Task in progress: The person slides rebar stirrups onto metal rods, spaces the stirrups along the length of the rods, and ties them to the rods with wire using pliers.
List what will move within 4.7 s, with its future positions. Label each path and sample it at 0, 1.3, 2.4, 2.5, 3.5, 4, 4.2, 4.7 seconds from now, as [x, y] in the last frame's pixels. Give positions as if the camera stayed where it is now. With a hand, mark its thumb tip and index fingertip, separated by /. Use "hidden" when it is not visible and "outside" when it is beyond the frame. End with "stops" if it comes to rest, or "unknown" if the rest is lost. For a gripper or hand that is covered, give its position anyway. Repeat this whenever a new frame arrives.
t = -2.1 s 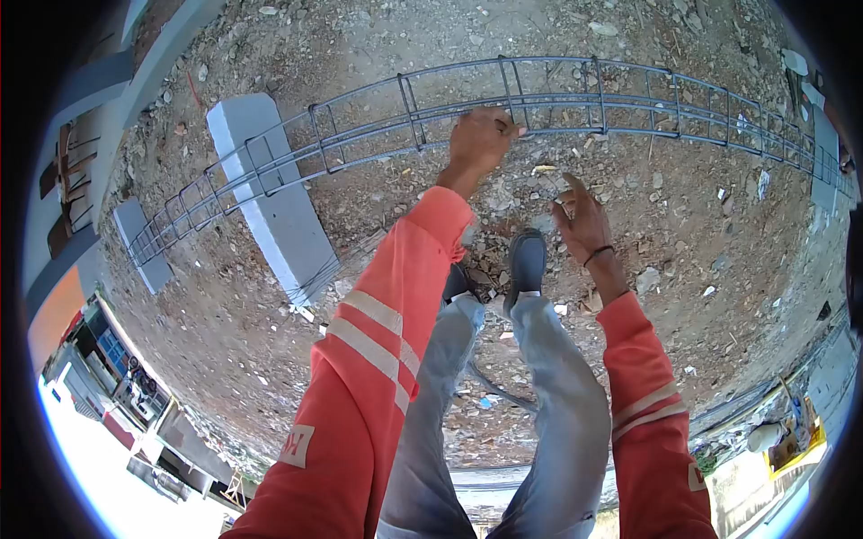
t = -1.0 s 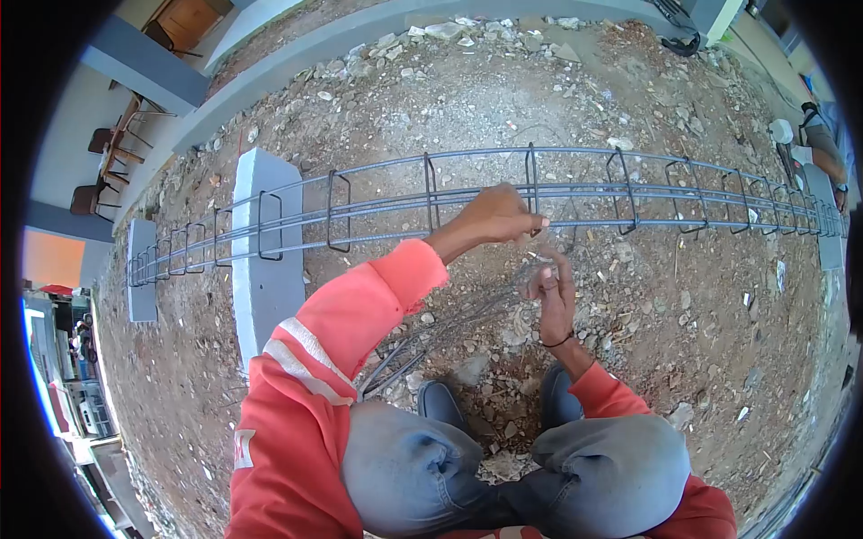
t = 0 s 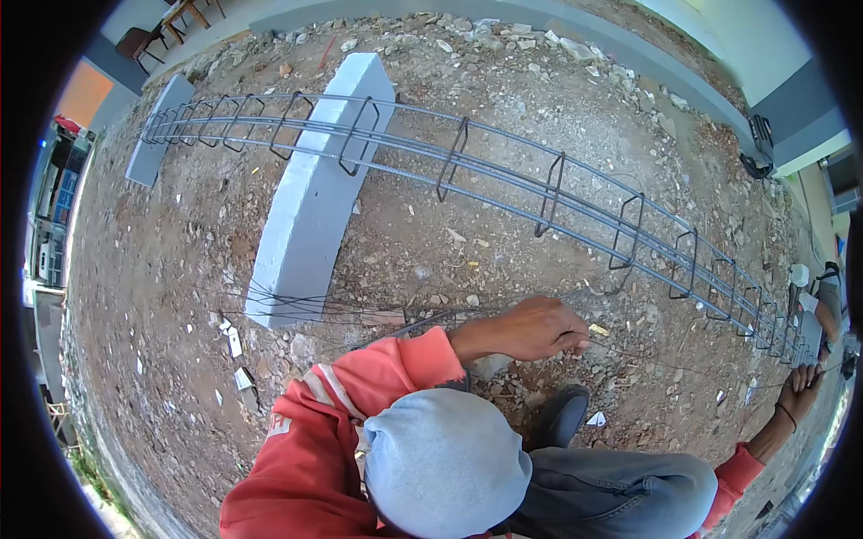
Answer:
thin strand of tie wire: [681, 367] [769, 284] [646, 306] [647, 313] [637, 311] [618, 271] stops
left hand: [585, 342]/[573, 350] [717, 172]/[718, 157] [592, 310]/[606, 312] [595, 311]/[610, 314] [630, 301]/[638, 296] [628, 255]/[615, 240] [630, 254]/[610, 239] [637, 266]/[620, 249]
right hand: [823, 370]/[815, 375] [793, 378]/[781, 374] [709, 312]/[710, 306] [708, 311]/[709, 308] [636, 324]/[629, 319] [613, 285]/[608, 280] [618, 282]/[613, 279] [621, 275]/[614, 277]

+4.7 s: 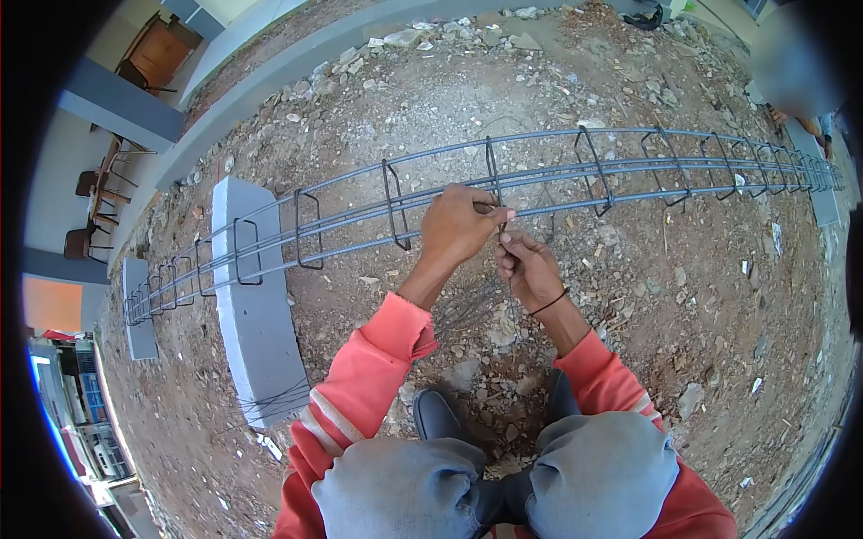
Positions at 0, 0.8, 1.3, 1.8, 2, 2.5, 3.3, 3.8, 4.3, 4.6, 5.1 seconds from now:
thin strand of tie wire: [503, 226] [516, 216] [507, 206] hidden hidden hidden [500, 220] [510, 227] [508, 234] [519, 241] [516, 223]
left hand: [512, 217]/[489, 209] [507, 218]/[497, 215] [499, 228]/[488, 214] [503, 227]/[491, 216] [502, 229]/[490, 218] [498, 228]/[488, 215] [507, 225]/[495, 214] [505, 225]/[497, 216] [510, 244]/[504, 227] [513, 238]/[501, 224] [521, 205]/[490, 217]
right hand: [506, 234]/[501, 240] [533, 210]/[534, 210] [522, 205]/[526, 212] [532, 245]/[539, 221] [505, 267]/[512, 271] [545, 331]/[552, 333] [566, 390]/[564, 357] [521, 238]/[510, 229] [518, 237]/[526, 245] [533, 251]/[525, 258] [510, 231]/[522, 232]

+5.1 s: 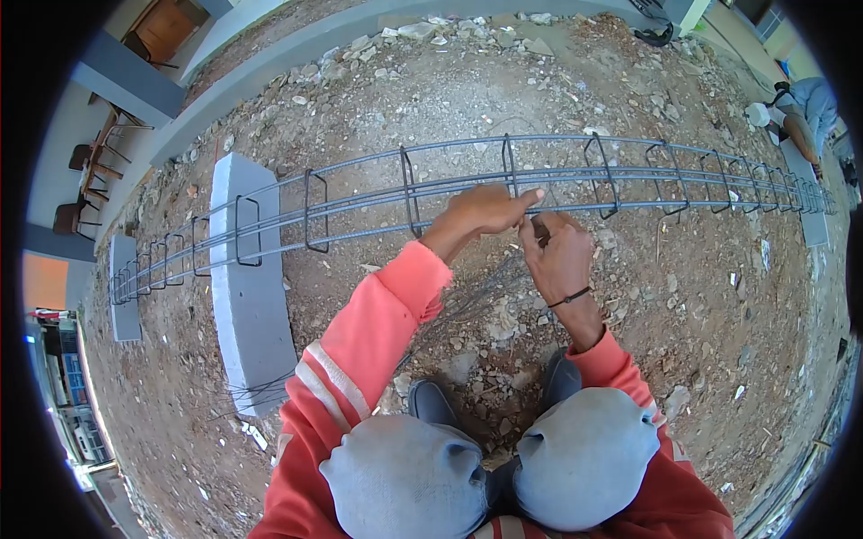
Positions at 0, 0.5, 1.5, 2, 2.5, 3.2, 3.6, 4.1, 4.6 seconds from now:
long steel tying pliers: hidden hidden [382, 374] [390, 373] [324, 385] [604, 268] [558, 238] [551, 244] [533, 255]
thin strand of tie wire: [531, 218] [524, 247] [518, 241] [518, 241] [518, 241] [518, 241] [518, 241] [522, 244] [523, 224]
left hand: [537, 202]/[502, 211] [542, 200]/[512, 223] [368, 401]/[357, 380] [361, 369]/[352, 350] [271, 396]/[258, 371] [525, 192]/[479, 206] [545, 191]/[519, 195] [534, 195]/[522, 210] [521, 197]/[521, 209]
right hand: [526, 226]/[536, 228] [539, 227]/[528, 235] [534, 248]/[530, 250] [501, 287]/[498, 282] [399, 387]/[358, 310] [602, 279]/[602, 268] [572, 255]/[568, 244] [568, 267]/[570, 259] [530, 263]/[537, 255]

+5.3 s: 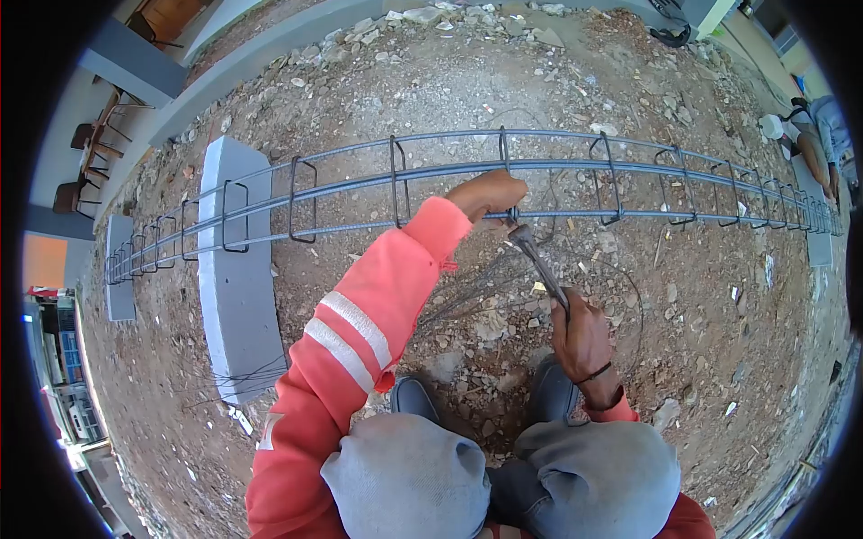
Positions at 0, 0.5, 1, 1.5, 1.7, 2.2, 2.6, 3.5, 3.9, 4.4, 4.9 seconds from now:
long steel tying pliers: [543, 269] [538, 268] [531, 269] [532, 285] [533, 282] [528, 280] [524, 291] [525, 285] [543, 285] [533, 297] [528, 292]
right hand: [553, 310]/[559, 293] [546, 324]/[551, 295] [528, 297]/[542, 306] [548, 335]/[529, 337] [533, 341]/[522, 326] [526, 313]/[525, 334] [514, 352]/[516, 354] [532, 360]/[524, 367] [564, 337]/[581, 325] [539, 342]/[524, 354] [530, 359]/[518, 338]

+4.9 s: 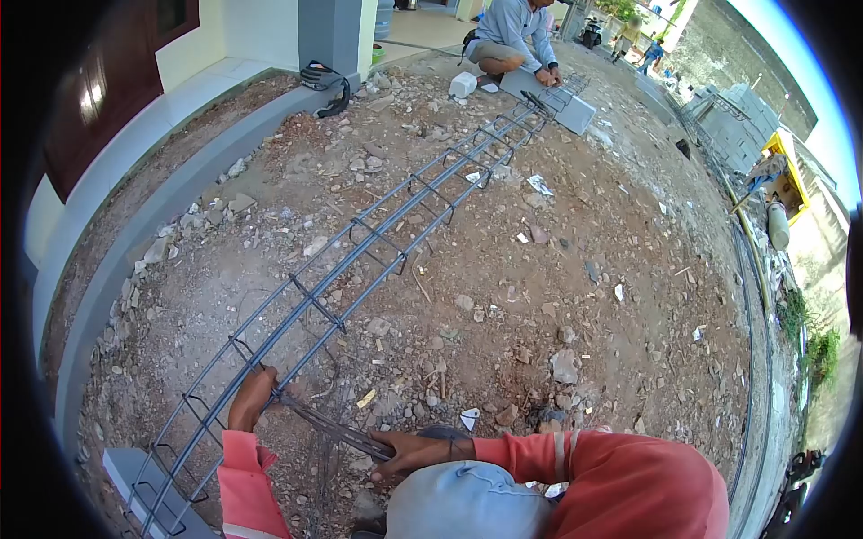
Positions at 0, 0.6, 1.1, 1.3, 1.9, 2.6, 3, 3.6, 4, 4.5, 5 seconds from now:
long steel tying pliers: [332, 427] [312, 434] [307, 438] [306, 439] hidden hidden hidden hidden hidden hidden hidden
left hand: [273, 373]/[279, 382] [274, 397]/[267, 420] [312, 414]/[315, 409] [306, 413]/[308, 420] unknown
right hand: [373, 467]/[363, 457] [381, 447]/[367, 462] [378, 472]/[363, 470] [379, 466]/[364, 455] [380, 496]/[450, 501] unknown

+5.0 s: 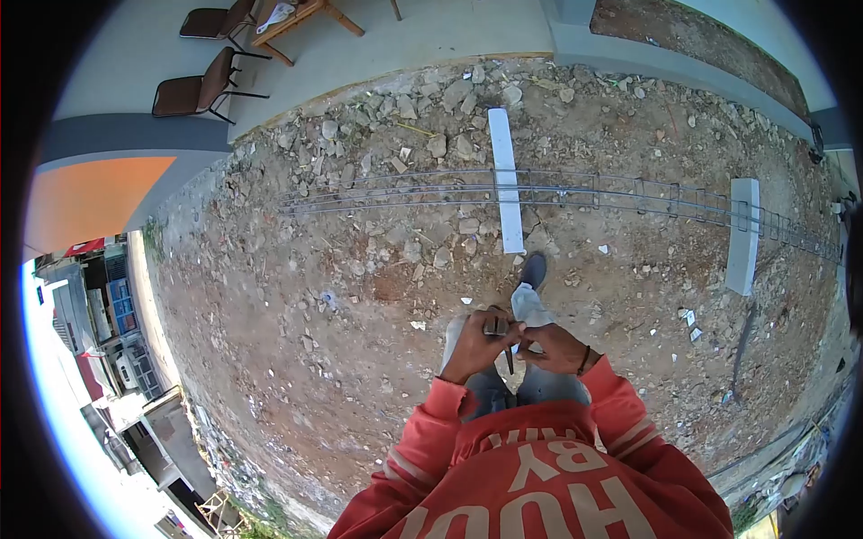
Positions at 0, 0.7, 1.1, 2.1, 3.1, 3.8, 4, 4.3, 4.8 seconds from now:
long steel tying pliers: [503, 342] [501, 252] [557, 249] [533, 266] stops
thin strand of tie wire: [518, 340] [500, 276] hidden hidden hidden hidden hidden hidden hidden
rectangular rebar stirrup: [496, 186] [496, 186] [496, 186] [491, 189] [529, 189] stops
left hand: [522, 331]/[516, 329] [500, 241]/[500, 224] [492, 205]/[490, 172] [491, 205]/[491, 170] [525, 184]/[526, 171] [531, 180]/[529, 171] [531, 197]/[532, 190] [524, 195]/[526, 178] [494, 191]/[489, 185]
right hand: [524, 349]/[519, 335] [499, 277]/[502, 277] [563, 265]/[566, 267] [546, 228]/[551, 230] [531, 208]/[541, 205] [541, 217]/[542, 211] [541, 216]/[540, 213] [564, 202]/[569, 203] [542, 202]/[548, 202]

